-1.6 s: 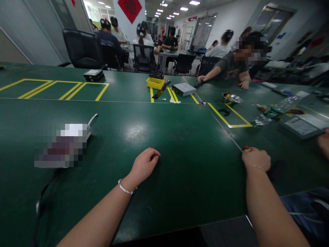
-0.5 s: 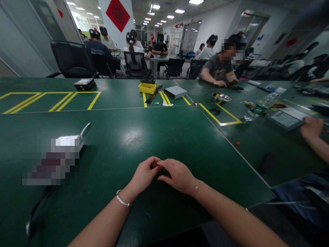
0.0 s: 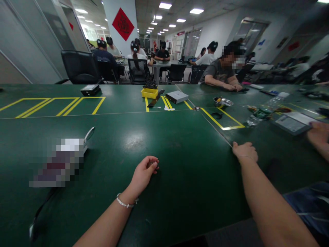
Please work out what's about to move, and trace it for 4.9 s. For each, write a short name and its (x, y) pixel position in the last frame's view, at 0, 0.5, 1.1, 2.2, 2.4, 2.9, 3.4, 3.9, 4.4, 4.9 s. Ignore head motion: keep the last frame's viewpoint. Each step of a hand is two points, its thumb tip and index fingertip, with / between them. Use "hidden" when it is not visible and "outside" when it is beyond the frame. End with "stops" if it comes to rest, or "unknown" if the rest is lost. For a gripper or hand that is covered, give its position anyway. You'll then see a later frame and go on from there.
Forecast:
small orange plastic cap: (218, 147) (202, 145) (164, 156) (154, 154) (154, 154) (159, 159) (161, 158) (161, 159) hidden hidden
small silver and dark red component: (156, 164) (157, 162) (157, 161) (152, 159) (152, 159) (158, 164) (159, 164) (159, 164) (160, 167) (230, 145)
left hand: (160, 156)/(161, 154) (161, 158)/(159, 152) (159, 158)/(159, 153) (154, 154)/(156, 151) (154, 155)/(155, 150) (161, 163)/(160, 152) (162, 165)/(162, 155) (160, 164)/(161, 156) (162, 166)/(163, 159) (159, 159)/(159, 150)
right hand: (235, 136)/(247, 137) (203, 133)/(204, 133) (167, 152)/(167, 149) (162, 167)/(159, 146) (162, 167)/(158, 146) (163, 158)/(163, 147) (164, 158)/(163, 147) (163, 159)/(162, 149) (162, 159)/(163, 159) (231, 138)/(231, 141)

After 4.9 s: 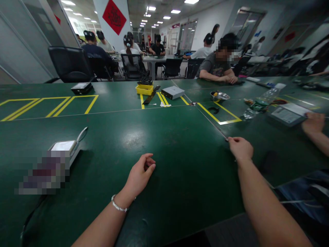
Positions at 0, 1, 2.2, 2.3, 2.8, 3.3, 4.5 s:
small orange plastic cap: hidden (242, 144) (242, 144) (242, 144) (242, 144) hidden (152, 153)
small silver and dark red component: (227, 139) (244, 146) hidden hidden (155, 167) (152, 164) (152, 160)
left hand: (155, 157)/(155, 148) (158, 163)/(161, 151) (159, 163)/(162, 154) (159, 159)/(161, 151) (146, 148)/(158, 149) (154, 159)/(156, 148) (155, 155)/(154, 150)
right hand: (227, 132)/(228, 135) (186, 143)/(183, 139) (238, 134)/(239, 134) (226, 132)/(225, 129) (164, 155)/(160, 146) (232, 133)/(233, 130) (162, 144)/(160, 145)

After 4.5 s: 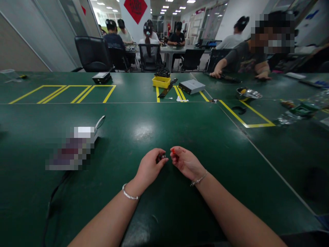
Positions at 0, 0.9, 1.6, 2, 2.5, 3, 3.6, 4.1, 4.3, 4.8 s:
small orange plastic cap: (173, 152) (172, 148) (169, 142) (166, 145) (163, 144) (163, 145) (168, 142) (209, 142) (226, 143) (271, 143)
small silver and dark red component: (164, 156) (163, 156) (164, 153) (163, 151) (161, 150) (161, 150) (167, 148) (268, 149) (268, 149) (266, 146)
left hand: (168, 152)/(167, 147) (167, 152)/(168, 146) (166, 153)/(167, 148) (166, 152)/(166, 148) (165, 151)/(166, 149) (165, 152)/(165, 149) (167, 155)/(166, 144) (165, 152)/(168, 146) (166, 152)/(168, 147) (167, 151)/(167, 140)
right hand: (177, 142)/(175, 143) (176, 144)/(175, 141) (172, 147)/(172, 143) (169, 149)/(166, 145) (169, 151)/(164, 146) (169, 153)/(164, 147) (174, 144)/(172, 143) (270, 141)/(268, 142) (271, 142)/(269, 144) (182, 149)/(179, 137)

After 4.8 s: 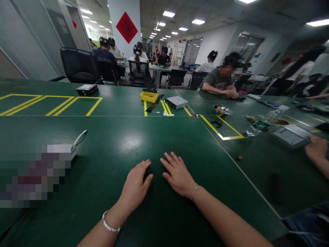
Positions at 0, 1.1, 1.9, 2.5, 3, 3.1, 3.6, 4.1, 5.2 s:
small orange plastic cap: (241, 157) (241, 157) (241, 157) (201, 164) (161, 170) (160, 172) (161, 170) (156, 171) (152, 174)
small silver and dark red component: (238, 158) hidden hidden (149, 175) (148, 175) (149, 176) (151, 172) (151, 175) (148, 177)
left hand: (153, 168)/(154, 156) (154, 173)/(158, 163) (150, 163)/(156, 161) (154, 169)/(155, 159) (156, 170)/(154, 164) (155, 170)/(155, 165) (153, 166)/(154, 163) (154, 170)/(152, 162) (151, 170)/(149, 167)

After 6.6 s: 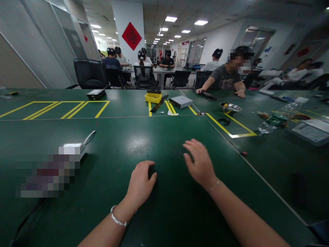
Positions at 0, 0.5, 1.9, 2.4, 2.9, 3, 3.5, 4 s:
small silver and dark red component: (243, 154) (243, 154) hidden hidden hidden hidden (161, 161) (160, 160)
left hand: (156, 165)/(157, 156) (160, 166)/(162, 154) (164, 168)/(167, 165) (164, 162)/(165, 158) (166, 162)/(166, 166) (167, 164)/(167, 167) (163, 159)/(165, 160) (161, 156)/(164, 157)
right hand: (191, 150)/(187, 139) (149, 212)/(133, 205) (239, 142)/(238, 141) (217, 134)/(216, 131) (167, 170)/(158, 162) (166, 170)/(157, 163) (230, 136)/(239, 137) (214, 136)/(214, 136)

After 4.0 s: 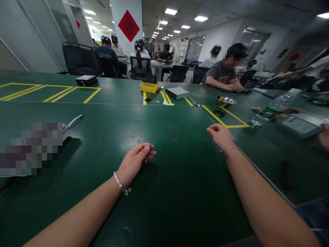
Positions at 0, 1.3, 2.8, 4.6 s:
small silver and dark red component: (152, 147) (156, 155) (234, 140) hidden
left hand: (152, 139)/(156, 141) (156, 149)/(158, 148) (157, 161)/(159, 148) (155, 153)/(160, 146)
right hand: (209, 124)/(210, 125) (161, 146)/(160, 142) (239, 132)/(237, 132) (235, 131)/(236, 131)

